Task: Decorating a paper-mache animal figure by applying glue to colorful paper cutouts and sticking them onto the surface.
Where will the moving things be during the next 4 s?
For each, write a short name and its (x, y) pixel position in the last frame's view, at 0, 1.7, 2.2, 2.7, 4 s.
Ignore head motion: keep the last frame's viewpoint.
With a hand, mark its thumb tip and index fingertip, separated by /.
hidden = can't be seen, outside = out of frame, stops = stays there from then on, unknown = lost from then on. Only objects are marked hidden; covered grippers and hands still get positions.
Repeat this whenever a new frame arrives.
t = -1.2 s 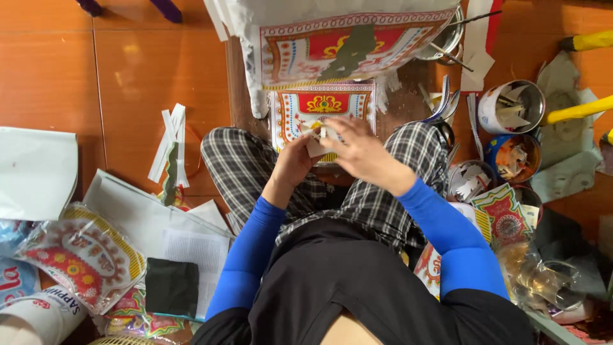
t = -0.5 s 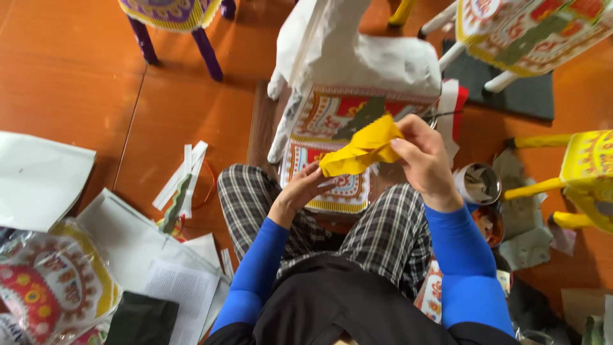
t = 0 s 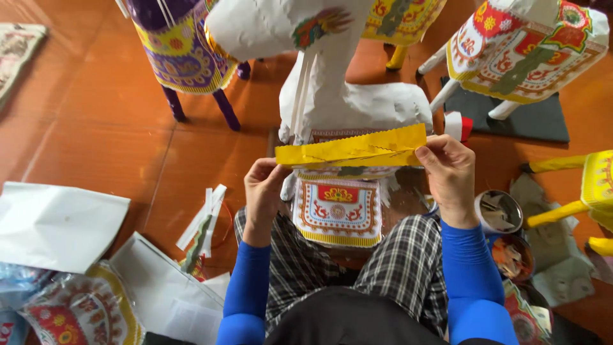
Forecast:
yellow fringed paper mane: (352, 149) hidden hidden hidden (332, 8)

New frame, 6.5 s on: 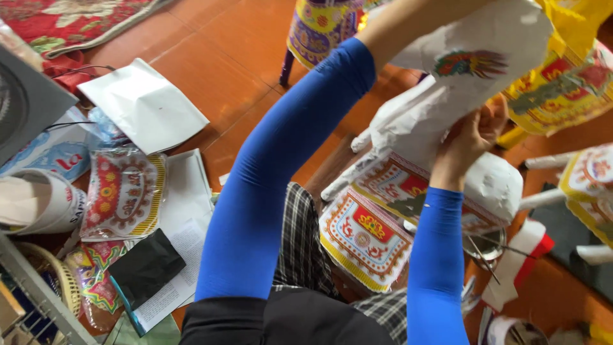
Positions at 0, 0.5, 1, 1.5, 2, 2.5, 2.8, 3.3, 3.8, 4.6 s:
white paper-mache horse: (431, 144) (456, 155) (491, 170) (480, 190) (510, 175) (469, 123) (456, 158) (453, 165) (448, 157) (448, 157)
thin wooden glue stick: (482, 259) (482, 259) (482, 259) (482, 259) (482, 259) (482, 259) (482, 259) (482, 259) (509, 243) (456, 265)
right hand: (478, 103)/(504, 97) (455, 187)/(461, 178) (367, 272)/(369, 261) (364, 232)/(372, 212) (419, 141)/(441, 144) (431, 179)/(429, 174) (481, 207)/(494, 199) (481, 215)/(512, 207) (506, 263)/(504, 264) (464, 260)/(451, 255)

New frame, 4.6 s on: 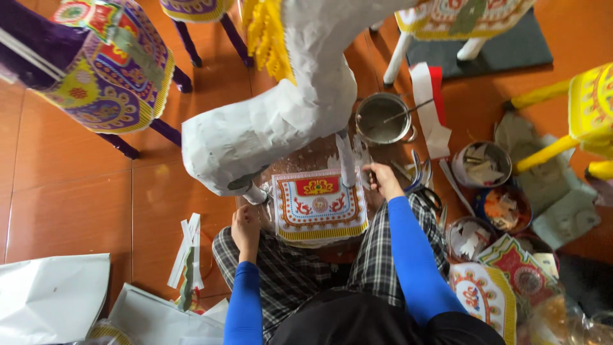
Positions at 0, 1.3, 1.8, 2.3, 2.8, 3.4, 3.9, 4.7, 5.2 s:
white paper-mache horse: (268, 129) (284, 131) (296, 124) (287, 125) (285, 126) (279, 127) (270, 149) stops
thin wooden glue stick: (369, 178) (402, 150) (258, 190) (369, 152) (379, 138) (388, 125) (381, 131) (346, 199) (345, 209)
left hand: (250, 213)/(247, 206) (269, 196)/(250, 184) (279, 199)/(261, 187) (270, 200)/(254, 189) (271, 198)/(252, 186) (268, 201)/(249, 191) (308, 223)/(301, 199) (310, 220)/(301, 201) (303, 216)/(301, 202)
right hand: (372, 163)/(363, 167) (400, 153)/(396, 143) (278, 205)/(276, 203) (371, 184)/(367, 178) (306, 196)/(303, 199) (391, 140)/(391, 138) (400, 138)/(403, 141) (355, 208)/(347, 200) (351, 216)/(343, 210)

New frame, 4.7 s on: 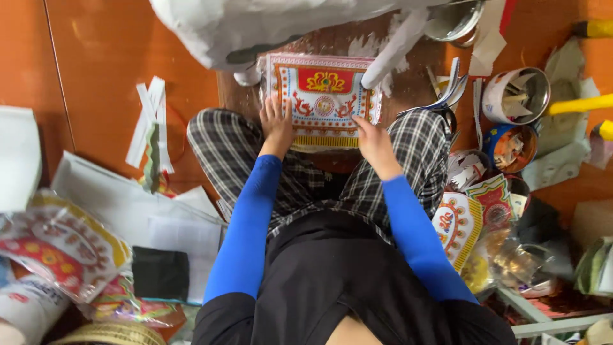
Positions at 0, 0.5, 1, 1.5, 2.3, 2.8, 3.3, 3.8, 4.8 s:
green scalloped paper cutout: (151, 158) (151, 158) (151, 158) (151, 158) (129, 178) (149, 176) (255, 150) (255, 157) (316, 98)
green scalloped paper cutout: hidden hidden hidden hidden hidden hidden hidden (238, 136) (169, 196)
thin wooden glue stick: (347, 110) (348, 121) (341, 149) (345, 106) (450, 20) (431, 47) stops
left hand: (296, 121)/(291, 95) (289, 113)/(291, 95) (286, 111)/(291, 95) (287, 121)/(279, 100) (127, 206)/(127, 206) (150, 182)/(144, 181) (229, 162)/(218, 144) (228, 153)/(229, 146) (309, 105)/(316, 84)
right hand: (358, 129)/(352, 116) (351, 138)/(343, 127) (350, 169)/(344, 155) (336, 134)/(331, 117) (409, 63)/(401, 49) (304, 161)/(305, 155) (251, 164)/(256, 163) (240, 167)/(253, 164) (312, 116)/(322, 105)

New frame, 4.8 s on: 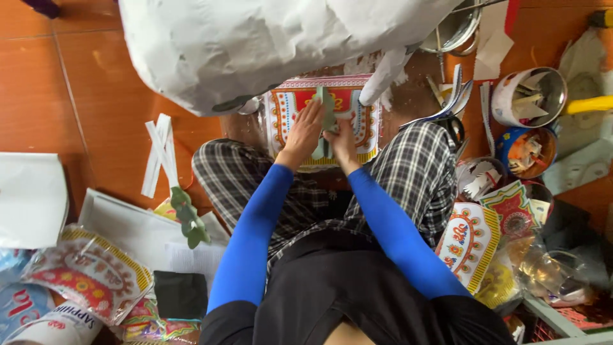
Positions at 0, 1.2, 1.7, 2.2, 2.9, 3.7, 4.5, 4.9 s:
red and white paper saddle sheet: (328, 123) (325, 115) (340, 138) (337, 142) (331, 181) (309, 136) (322, 125) (325, 130)
green scalloped paper cutout: (326, 115) (309, 230) stops
left hand: (318, 124)/(325, 103) (278, 134)/(273, 114) (296, 151)/(278, 129) (314, 137)/(284, 111) (301, 225)/(307, 217) (197, 176)/(199, 175) (211, 151)/(205, 153) (222, 147)/(206, 147)
right hand: (322, 132)/(332, 121) (323, 164)/(320, 150) (316, 184)/(312, 177) (312, 197)/(308, 196) (362, 126)/(361, 111) (405, 132)/(406, 122) (433, 108)/(464, 100) (435, 97)/(470, 93)

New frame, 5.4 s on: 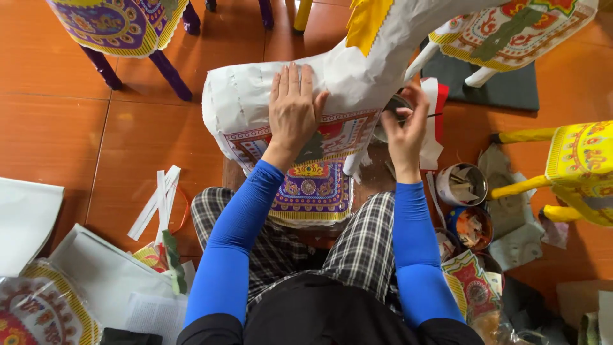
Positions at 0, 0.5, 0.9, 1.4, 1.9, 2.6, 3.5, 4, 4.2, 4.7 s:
white paper-mache horse: (306, 96) (306, 96) (306, 100) (310, 94) (303, 108) (299, 118) stops
red and white paper saddle sheet: (311, 141) (314, 142) (312, 143) (303, 150) stops
narrow white paper strip: (153, 203) (153, 203) (153, 203) (153, 203) (158, 202) (161, 201) (123, 240) (91, 244) (84, 236) (216, 209)
left hand: (329, 90)/(304, 65) (330, 92)/(302, 69) (332, 92)/(307, 72) (248, 145)/(213, 82) (234, 148)/(221, 103) (130, 219)/(131, 227) (138, 201)/(139, 198) (86, 245)/(75, 236) (85, 234)/(80, 227) (194, 217)/(183, 204)
right hand: (384, 112)/(407, 84) (367, 114)/(415, 64) (371, 118)/(414, 60) (375, 133)/(375, 142) (323, 156)/(317, 147) (369, 205)/(369, 205) (347, 199)/(347, 195) (381, 152)/(391, 153) (373, 150)/(384, 142) (377, 168)/(373, 154)

